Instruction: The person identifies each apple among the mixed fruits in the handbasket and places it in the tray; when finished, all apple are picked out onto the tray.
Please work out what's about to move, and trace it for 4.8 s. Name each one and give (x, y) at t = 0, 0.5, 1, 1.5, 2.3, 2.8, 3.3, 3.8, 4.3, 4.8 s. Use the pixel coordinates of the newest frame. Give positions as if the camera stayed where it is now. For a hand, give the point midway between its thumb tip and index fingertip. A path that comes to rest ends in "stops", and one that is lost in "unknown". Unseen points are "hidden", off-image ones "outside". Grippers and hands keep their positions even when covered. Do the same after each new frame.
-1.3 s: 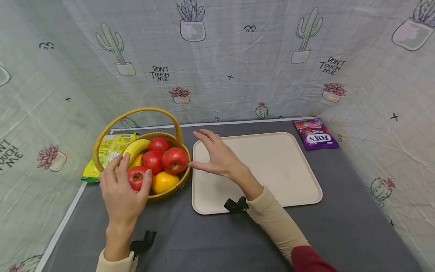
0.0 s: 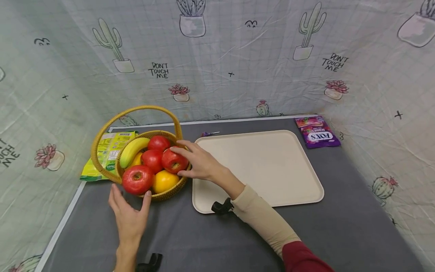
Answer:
red apple: (175, 160) (174, 160) (174, 160) (174, 158) (185, 148) (196, 141) (203, 141) stops
right hand: (172, 162) (169, 163) (168, 163) (168, 161) (180, 147) (192, 140) (200, 139) stops

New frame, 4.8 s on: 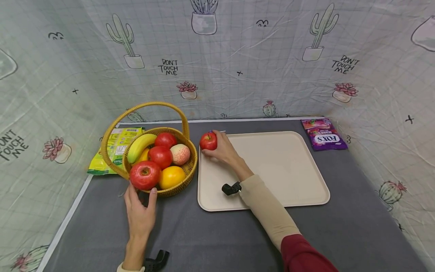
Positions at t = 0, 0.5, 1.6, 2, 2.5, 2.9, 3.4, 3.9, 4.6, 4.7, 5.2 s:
right hand: (206, 141) (206, 137) (180, 141) (166, 151) (152, 164) (147, 169) (143, 174) (141, 177) (141, 176) (141, 176) (147, 169)

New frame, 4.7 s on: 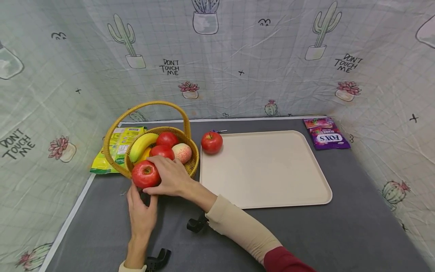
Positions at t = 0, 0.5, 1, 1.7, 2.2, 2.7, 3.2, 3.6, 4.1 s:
red apple: (147, 175) (152, 169) (166, 162) (182, 154) (197, 145) (212, 138) (228, 133) (235, 134) (235, 140)
right hand: (143, 175) (149, 169) (162, 162) (179, 154) (193, 145) (209, 136) (226, 131) (233, 132) (234, 138)

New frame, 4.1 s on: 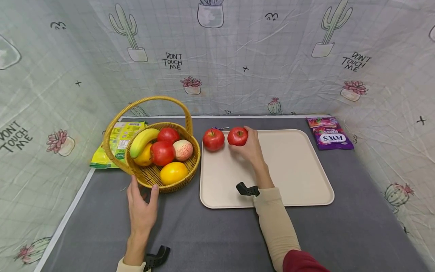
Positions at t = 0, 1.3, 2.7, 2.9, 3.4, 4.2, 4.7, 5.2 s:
right hand: (236, 136) (237, 134) (206, 125) (198, 126) (179, 132) (157, 147) (152, 154) (152, 154)

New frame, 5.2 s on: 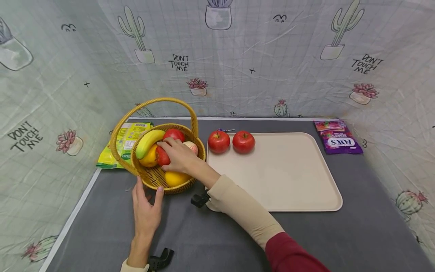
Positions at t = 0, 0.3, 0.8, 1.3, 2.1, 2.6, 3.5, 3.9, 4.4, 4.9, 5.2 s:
red apple: (167, 155) (167, 154) (166, 154) (165, 153) (176, 152) (188, 151) (216, 144) (232, 135) (257, 127) (272, 129) (272, 132)
right hand: (157, 155) (157, 155) (157, 155) (158, 154) (169, 151) (182, 150) (210, 143) (227, 133) (253, 124) (270, 124) (271, 128)

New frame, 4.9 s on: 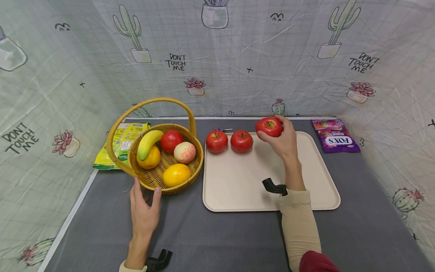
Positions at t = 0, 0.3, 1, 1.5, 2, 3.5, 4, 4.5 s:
red apple: (269, 128) (269, 132) (267, 139) stops
right hand: (267, 123) (268, 127) (267, 133) (266, 133) (267, 132) (238, 116) (205, 117) (178, 125)

